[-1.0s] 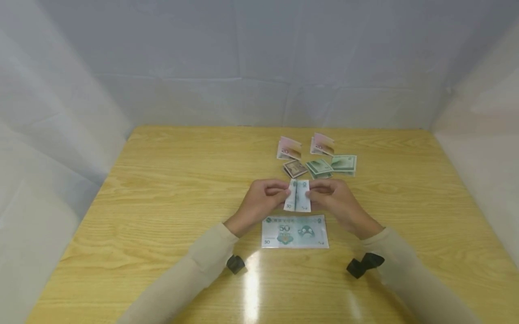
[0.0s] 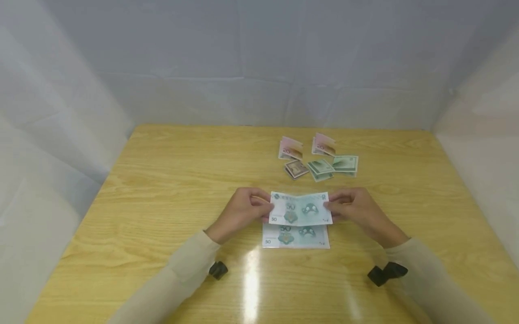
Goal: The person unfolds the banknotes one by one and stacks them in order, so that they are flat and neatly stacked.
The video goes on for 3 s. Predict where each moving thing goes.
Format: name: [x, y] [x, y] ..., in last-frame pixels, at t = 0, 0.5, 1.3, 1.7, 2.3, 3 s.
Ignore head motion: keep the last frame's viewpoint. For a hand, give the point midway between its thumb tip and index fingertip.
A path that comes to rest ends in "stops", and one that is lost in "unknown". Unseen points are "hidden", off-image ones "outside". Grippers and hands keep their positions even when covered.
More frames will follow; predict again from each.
green 50 banknote: [300, 209] [297, 219] [295, 230] stops
left hand: [265, 203] [260, 213] [259, 227] [258, 229] [258, 228] [259, 219]
right hand: [316, 203] [315, 214] [313, 225] [313, 228] [314, 228] [315, 222]

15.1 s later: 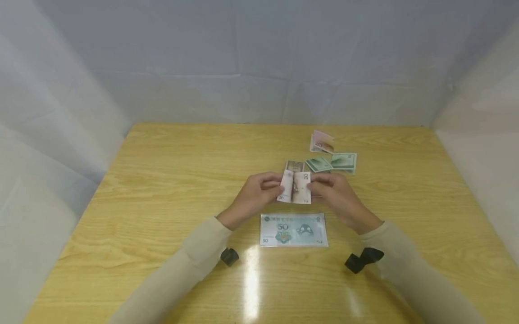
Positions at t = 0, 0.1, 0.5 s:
left hand: [279, 183] [277, 183] [268, 189]

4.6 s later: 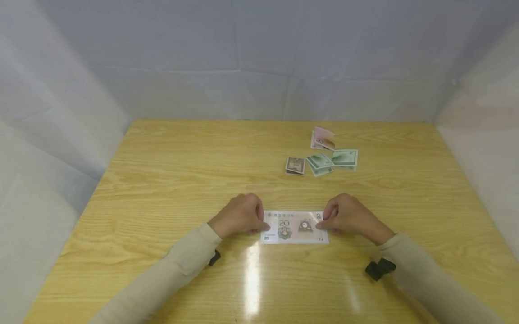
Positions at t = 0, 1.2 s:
left hand: [257, 225] [274, 195]
right hand: [312, 222] [319, 199]

